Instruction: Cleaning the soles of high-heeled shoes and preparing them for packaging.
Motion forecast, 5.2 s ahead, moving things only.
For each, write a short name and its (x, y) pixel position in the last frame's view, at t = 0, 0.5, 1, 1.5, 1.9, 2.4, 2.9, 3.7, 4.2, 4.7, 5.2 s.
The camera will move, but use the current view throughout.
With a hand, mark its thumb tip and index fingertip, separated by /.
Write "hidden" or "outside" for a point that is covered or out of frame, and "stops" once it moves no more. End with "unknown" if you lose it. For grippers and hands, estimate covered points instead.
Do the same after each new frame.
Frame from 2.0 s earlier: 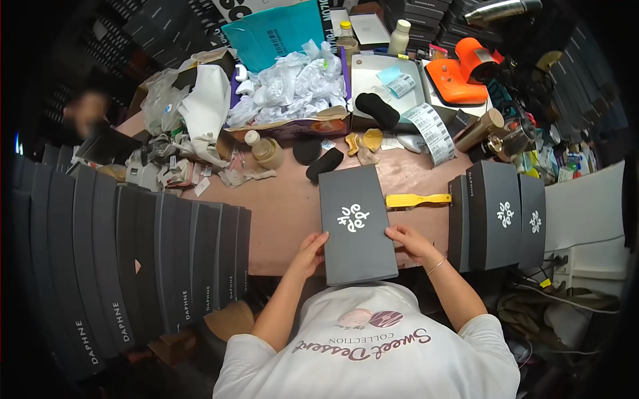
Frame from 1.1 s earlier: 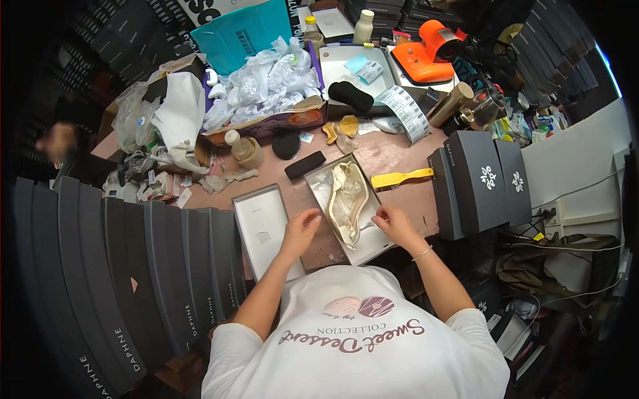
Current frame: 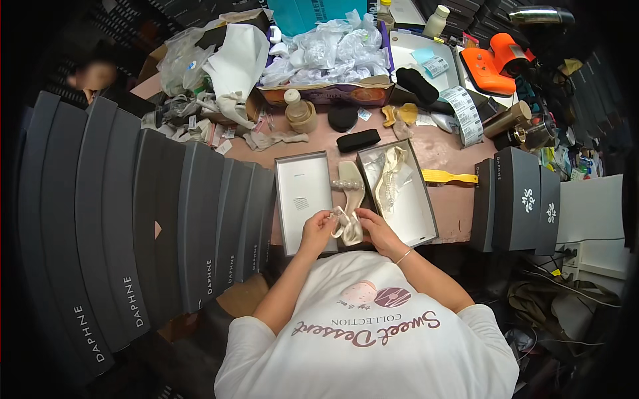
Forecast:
cream high-heeled sandal with ribbons: (349, 199) (346, 216) (361, 206) (360, 207) (359, 205) (359, 208) (359, 208) (360, 207) (358, 206) stops
left hand: (335, 219)/(336, 214) (366, 191)/(370, 181) (371, 242)/(372, 223) (370, 243)/(368, 228) (369, 232)/(376, 223) (349, 253)/(346, 253) (289, 258)/(291, 261) (381, 235)/(378, 221) (373, 238)/(372, 233) (376, 239)/(370, 229) (374, 245)/(375, 238)
right hand: (362, 219)/(355, 212) (348, 244)/(349, 227) (377, 242)/(372, 231) (385, 237)/(379, 242) (380, 240)/(375, 241) (377, 244)/(377, 243) (414, 258)/(414, 259) (398, 249)/(393, 251) (406, 227)/(407, 224) (371, 232)/(372, 231) (366, 230)/(371, 223)

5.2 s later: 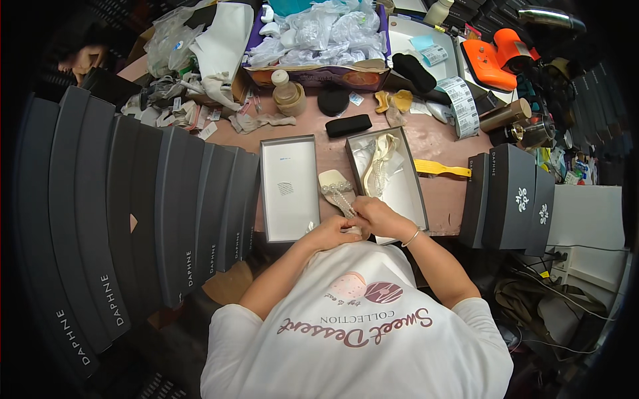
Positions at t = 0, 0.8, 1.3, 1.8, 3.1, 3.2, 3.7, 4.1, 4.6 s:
left hand: (361, 237)/(362, 230) (356, 204)/(355, 204) (352, 193)/(354, 196) (358, 208)/(359, 208) (357, 220)/(356, 208) (364, 231)/(361, 199) (369, 229)/(370, 194) (366, 228)/(365, 193) (366, 231)/(374, 197)
right hand: (353, 222)/(358, 214) (354, 213)/(362, 194) (355, 209)/(358, 192) (361, 212)/(362, 213) (374, 225)/(372, 228) (373, 223)/(371, 228) (377, 231)/(377, 231) (385, 240)/(385, 240) (365, 218)/(362, 218)

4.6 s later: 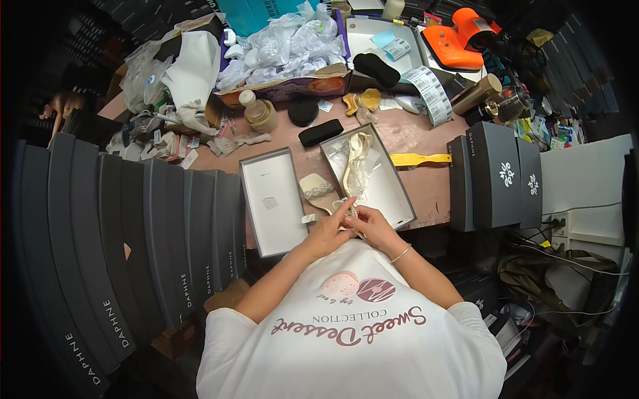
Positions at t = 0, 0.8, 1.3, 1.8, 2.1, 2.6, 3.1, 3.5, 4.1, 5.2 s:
left hand: (352, 232)/(353, 197) (344, 216)/(347, 211) (346, 220)/(347, 213) (354, 236)/(351, 203) (346, 234)/(345, 204) (327, 263)/(331, 256) (361, 295)/(363, 294) (360, 301)/(358, 295) (346, 234)/(335, 223) (323, 202)/(323, 205)
right hand: (349, 220)/(346, 221) (351, 216)/(349, 206) (365, 235)/(365, 237) (367, 239)/(369, 240) (371, 241)/(372, 242) (386, 267)/(381, 269) (376, 291)/(375, 291) (375, 303)/(374, 298) (355, 238)/(360, 231) (348, 195)/(350, 194)

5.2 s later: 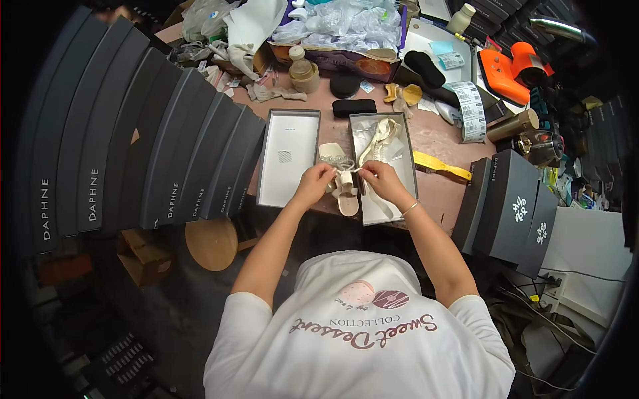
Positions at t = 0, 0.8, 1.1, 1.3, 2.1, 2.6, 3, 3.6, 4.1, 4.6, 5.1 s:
cream high-heeled sandal with ribbons: (340, 178) (341, 180) (338, 175) (343, 178) (357, 214) (350, 211) (354, 218) (345, 236) (350, 237) (352, 206) (330, 200)
left hand: (335, 172)/(334, 175) (342, 235)/(345, 235) (335, 199)/(346, 185) (343, 190)/(355, 178) (355, 229)/(361, 208) (348, 228)/(355, 208) (349, 237)/(356, 216) (342, 204)/(340, 207) (317, 193)/(315, 188) (344, 218)/(352, 206) (321, 185)/(340, 187)
right hand: (361, 172)/(363, 173) (363, 238)/(369, 238) (361, 218)/(367, 217) (365, 189)/(367, 192) (358, 236)/(375, 203) (354, 232)/(369, 200) (365, 220)/(369, 206) (399, 205)/(384, 212) (403, 204)/(387, 214) (391, 209)/(377, 203) (338, 227)/(341, 201)

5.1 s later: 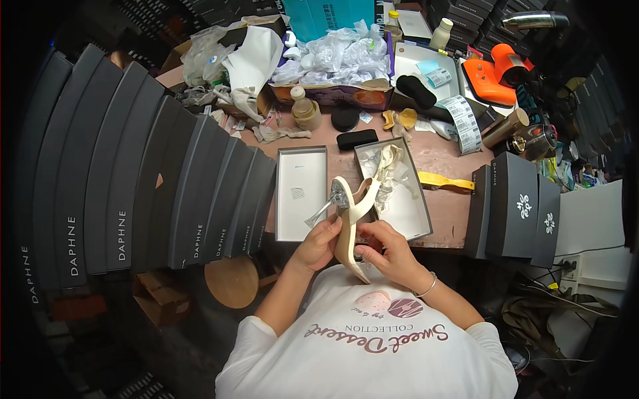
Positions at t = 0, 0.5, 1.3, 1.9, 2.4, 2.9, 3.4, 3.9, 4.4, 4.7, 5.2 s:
cream high-heeled sandal with ribbons: (347, 227) (357, 221) (354, 202) (351, 193) (355, 192) (354, 193) (356, 196) (355, 189) stops
left hand: (338, 215)/(355, 214) (341, 208)/(350, 202) (343, 223)/(354, 211) (355, 201)/(358, 204) (357, 203)/(357, 200) (341, 207)/(334, 200) (368, 213)/(367, 221) (377, 214)/(378, 214) (369, 201)/(376, 210) (371, 212)/(375, 208) (368, 205)/(370, 197)
right hand: (359, 251)/(358, 227) (399, 220)/(389, 217) (352, 238)/(351, 218) (371, 201)/(366, 205) (395, 204)/(387, 204) (399, 200)/(392, 201) (390, 218)/(384, 223) (385, 210)/(383, 203) (386, 215)/(386, 214) (383, 211)/(381, 208) (380, 202)/(375, 201)

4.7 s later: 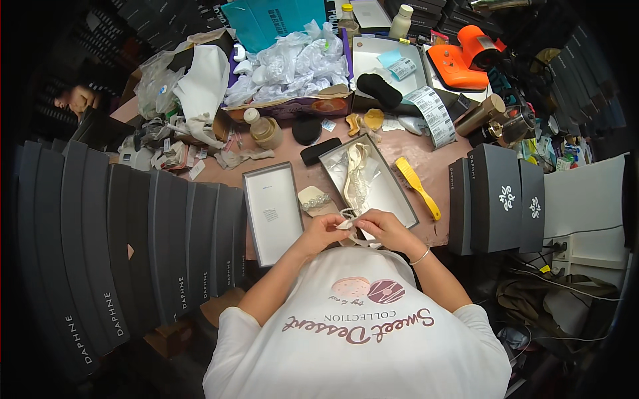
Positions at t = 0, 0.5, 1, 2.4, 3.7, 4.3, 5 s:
left hand: (347, 231)/(351, 225) (343, 223)/(344, 215) (343, 230)/(347, 221) (339, 230)/(347, 231) (342, 216)/(352, 210) (355, 229)/(357, 227) (353, 231)/(352, 228)
right hand: (359, 228)/(357, 224) (355, 219)/(350, 218) (355, 229)/(352, 223) (358, 235)/(360, 232) (373, 240)/(367, 236) (357, 225)/(354, 218) (359, 227)/(358, 223)

